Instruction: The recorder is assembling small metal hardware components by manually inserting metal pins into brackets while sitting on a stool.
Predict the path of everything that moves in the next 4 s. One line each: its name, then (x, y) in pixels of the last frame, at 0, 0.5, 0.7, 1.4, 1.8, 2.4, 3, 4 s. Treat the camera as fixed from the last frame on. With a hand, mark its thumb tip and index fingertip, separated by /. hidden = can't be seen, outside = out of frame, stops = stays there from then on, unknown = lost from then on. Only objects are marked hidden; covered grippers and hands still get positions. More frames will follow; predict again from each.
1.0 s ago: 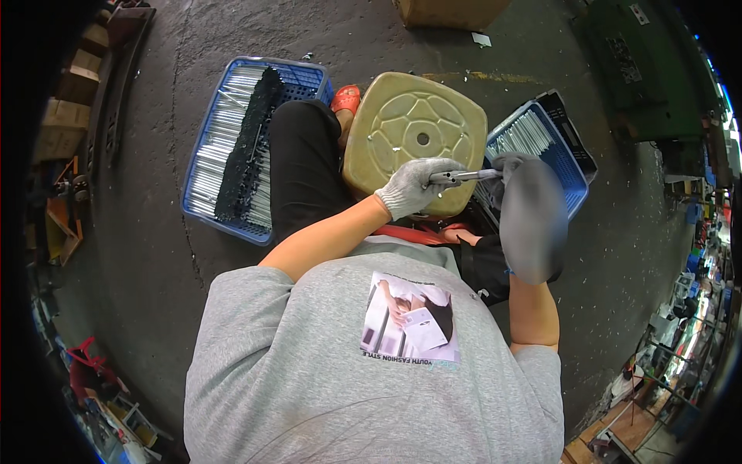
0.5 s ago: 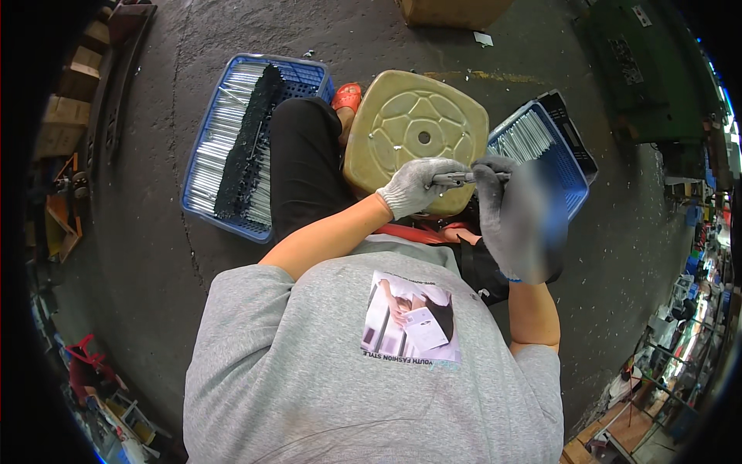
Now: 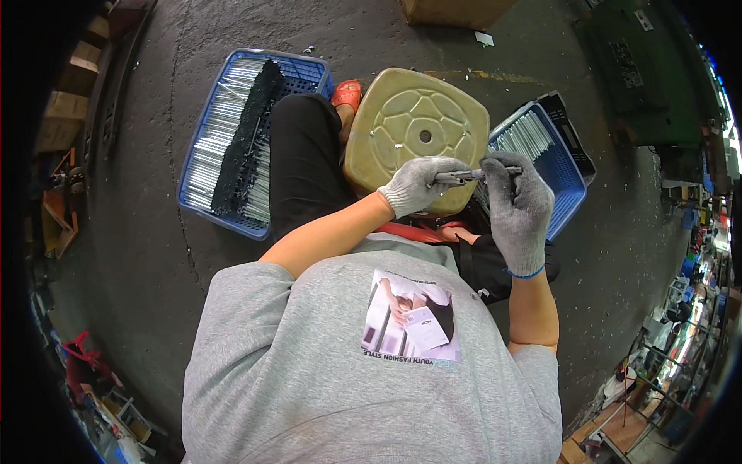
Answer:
bunch of silver metal tubes: (452, 177) (450, 174) (451, 173) (458, 157) (460, 167) (462, 151) (467, 172) (473, 166)
thin metal pin: (499, 172) (516, 180) (543, 172) (493, 173) (557, 150) (557, 149) (557, 146) hidden
single silver metal tube: hidden hidden hidden hidden (522, 167) (512, 142) hidden hidden
left hand: (444, 185)/(461, 170) (444, 186)/(461, 171) (447, 184)/(463, 168) (450, 180)/(462, 167) (468, 185)/(470, 188) (468, 165)/(475, 169) (469, 179)/(479, 172) (467, 183)/(476, 175)
right hand: (485, 168)/(488, 165) (509, 170)/(512, 166) (509, 172)/(513, 163) (463, 167)/(474, 158) (544, 156)/(546, 152) (511, 142)/(511, 142) (559, 141)/(544, 138) (516, 166)/(515, 155)

